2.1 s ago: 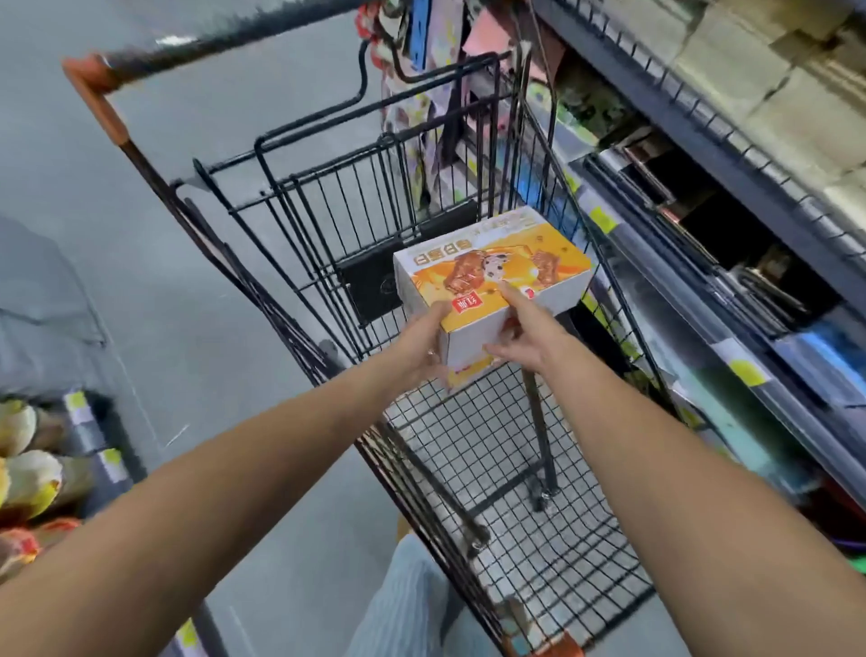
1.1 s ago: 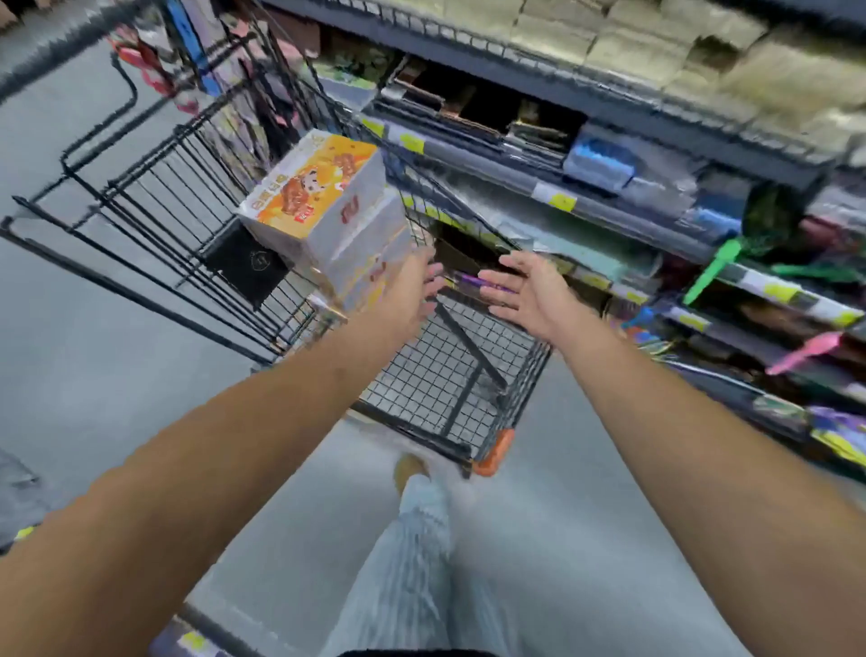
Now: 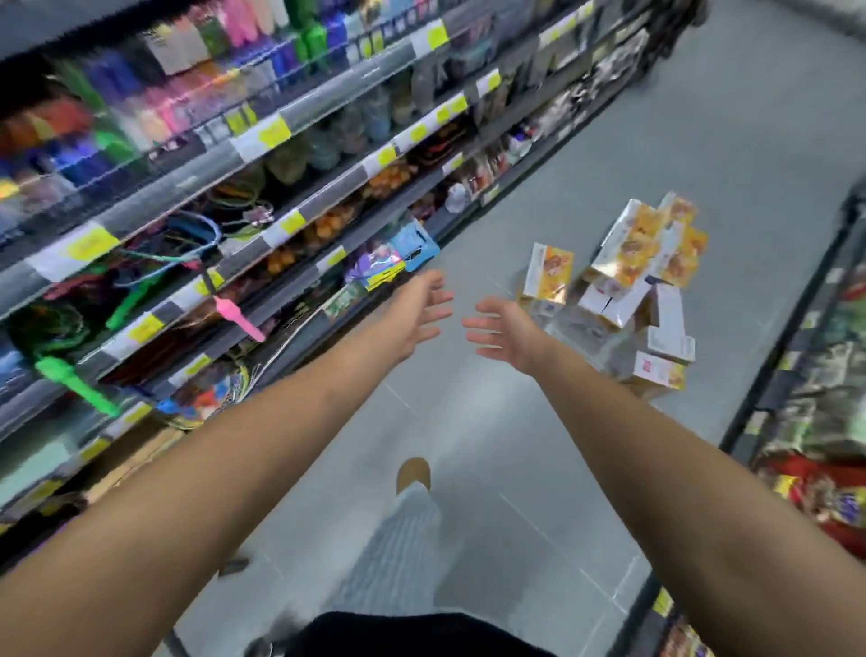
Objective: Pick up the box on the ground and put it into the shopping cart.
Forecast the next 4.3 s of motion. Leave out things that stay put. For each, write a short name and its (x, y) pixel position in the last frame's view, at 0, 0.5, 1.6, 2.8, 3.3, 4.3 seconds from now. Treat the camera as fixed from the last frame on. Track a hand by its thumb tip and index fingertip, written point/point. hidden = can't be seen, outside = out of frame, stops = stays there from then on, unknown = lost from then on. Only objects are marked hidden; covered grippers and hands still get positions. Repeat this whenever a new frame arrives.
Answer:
orange and white snack box: (625, 245) (625, 245) (625, 245) (617, 259) (644, 244) (413, 339)
left hand: (444, 273)/(452, 284) (603, 181)/(605, 190) (680, 189)/(649, 200) (626, 244)/(606, 259) (647, 227)/(636, 236) (423, 365)/(423, 370)
right hand: (480, 302)/(471, 309) (618, 220)/(607, 223) (697, 220)/(690, 229) (642, 248)/(639, 258) (684, 230)/(679, 235) (460, 312)/(467, 331)

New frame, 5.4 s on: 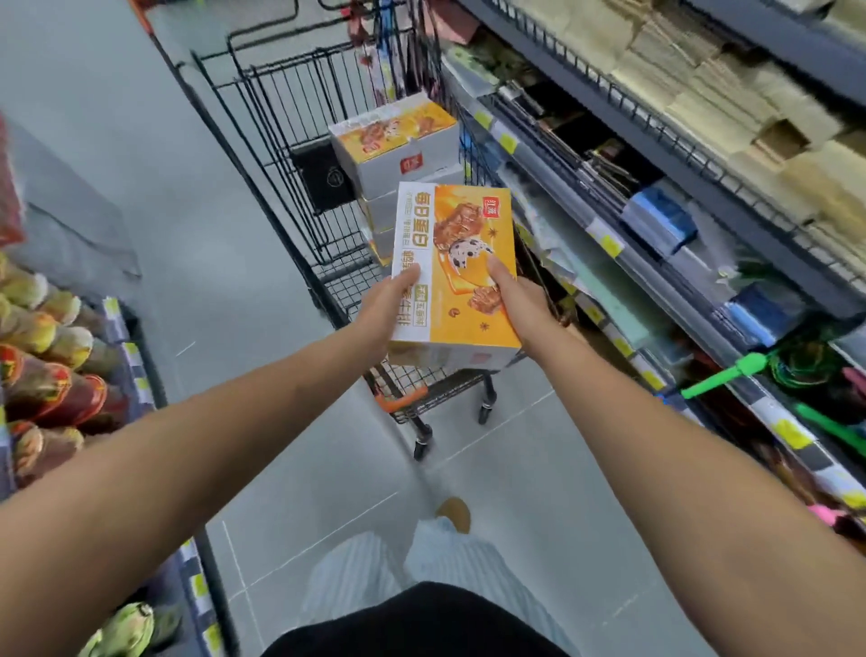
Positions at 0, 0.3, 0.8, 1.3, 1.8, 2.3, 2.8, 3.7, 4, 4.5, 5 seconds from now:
orange and white snack box: (455, 274) (412, 204) (391, 126) (398, 105) (387, 84) (395, 116) stops
left hand: (420, 273)/(426, 290) (376, 197)/(385, 217) (342, 108)/(346, 124) (353, 93)/(350, 104) (343, 68)/(338, 87) (451, 111)/(455, 126) (818, 506)/(805, 512) unknown
right hand: (487, 245)/(489, 277) (444, 179)/(449, 212) (412, 108)/(418, 143) (391, 101)/(413, 126) (406, 88)/(413, 106) (504, 144)/(500, 152) outside unknown

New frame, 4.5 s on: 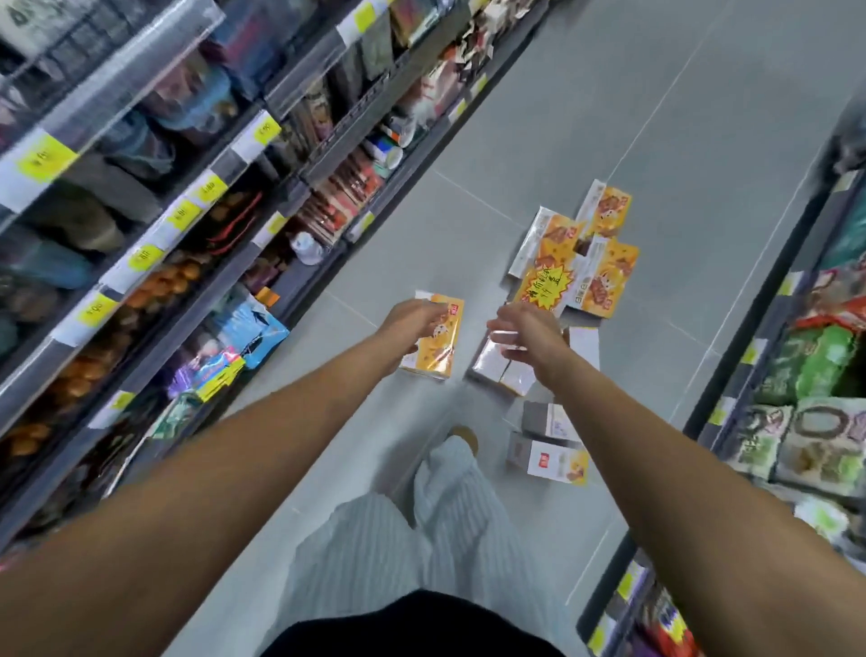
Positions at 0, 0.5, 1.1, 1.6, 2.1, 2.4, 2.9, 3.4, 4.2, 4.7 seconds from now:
orange and white snack box: (434, 335) (434, 335) (435, 330) (437, 325) (430, 320) (405, 343) (230, 527) outside outside outside
left hand: (446, 305)/(446, 309) (429, 301)/(419, 303) (424, 317)/(411, 324) (420, 321)/(421, 322) (407, 327)/(407, 325) (369, 354)/(368, 354) (190, 564)/(227, 546) outside outside outside
right hand: (498, 314)/(493, 317) (476, 314)/(473, 314) (438, 328)/(453, 341) (445, 331)/(456, 333) (447, 316)/(458, 320) (421, 320)/(435, 329) (220, 496)/(266, 481) outside outside outside

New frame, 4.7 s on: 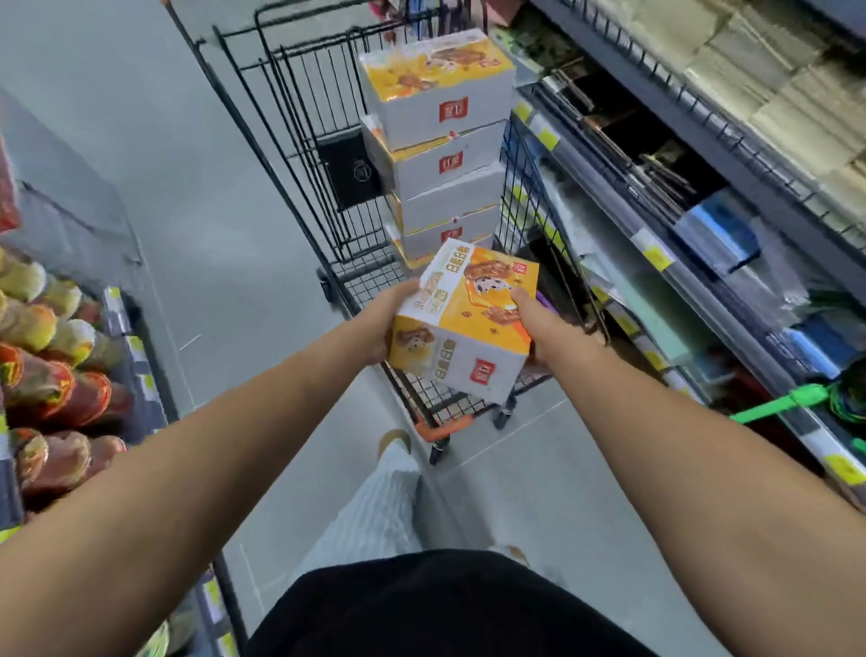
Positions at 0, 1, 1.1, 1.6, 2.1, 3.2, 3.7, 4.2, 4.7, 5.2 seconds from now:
orange and white snack box: (464, 318) (469, 286) (470, 284) (468, 280) stops
left hand: (422, 287)/(434, 306) (432, 274)/(438, 284) (429, 273)/(438, 280) (438, 282)/(441, 292) (472, 284)/(474, 287) outside outside outside outside outside
right hand: (508, 285)/(494, 312) (478, 282)/(465, 304) (474, 285)/(463, 301) (475, 292)/(472, 296) (508, 307)/(502, 304) outside outside outside outside outside

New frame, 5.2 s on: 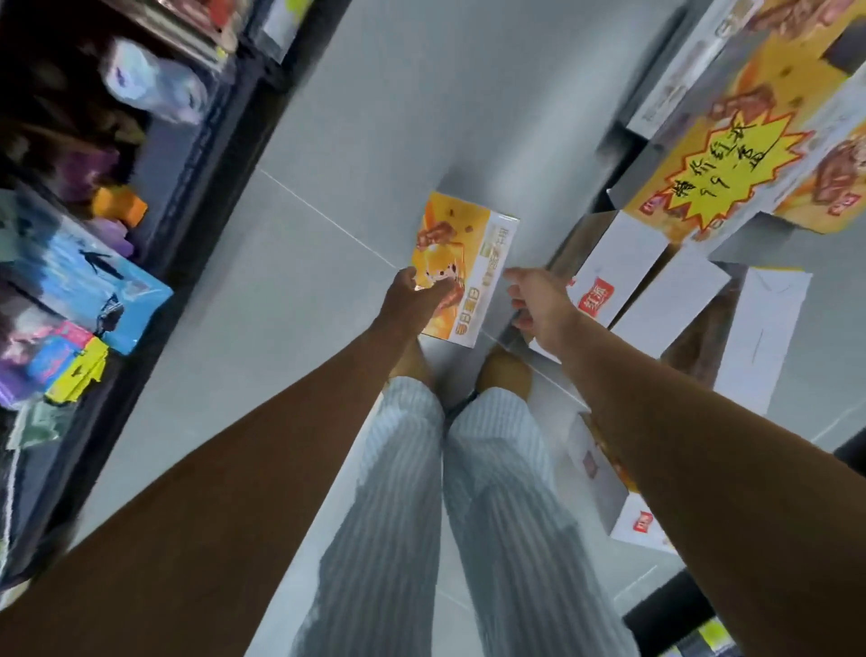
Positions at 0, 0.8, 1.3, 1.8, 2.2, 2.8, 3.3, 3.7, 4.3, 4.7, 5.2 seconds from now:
orange and white snack box: (460, 270) (461, 266) (459, 196) (407, 255) (115, 650) outside outside outside outside outside outside
left hand: (452, 277)/(415, 267) (430, 258)/(415, 256) (419, 191)/(399, 157) (280, 347)/(240, 291) outside outside outside outside outside outside outside
right hand: (501, 270)/(504, 281) (480, 280)/(488, 280) (492, 214)/(496, 222) (432, 245)/(482, 253) outside outside outside outside outside outside outside

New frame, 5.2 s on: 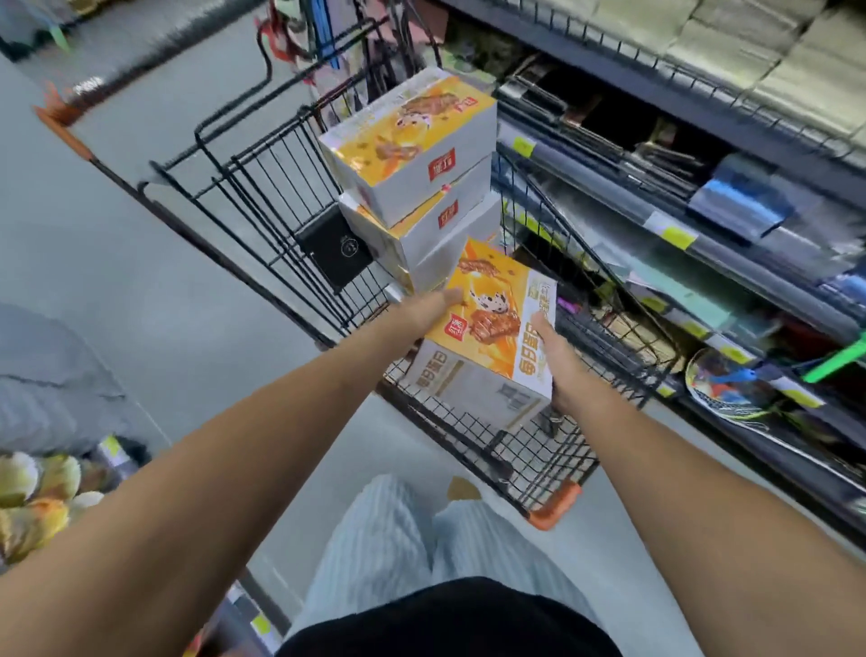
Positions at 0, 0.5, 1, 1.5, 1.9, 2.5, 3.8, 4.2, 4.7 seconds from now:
orange and white snack box: (487, 332) (491, 321) (492, 308) (489, 295) (489, 295) (489, 295) hidden hidden hidden
left hand: (465, 289)/(464, 321) (441, 291)/(431, 294) (452, 303)/(436, 311) (488, 307)/(490, 318) (608, 450)/(606, 465) outside unknown
right hand: (526, 316)/(506, 338) (514, 297)/(507, 338) (505, 306)/(510, 309) (529, 322)/(517, 325) (642, 521)/(633, 508) outside unknown

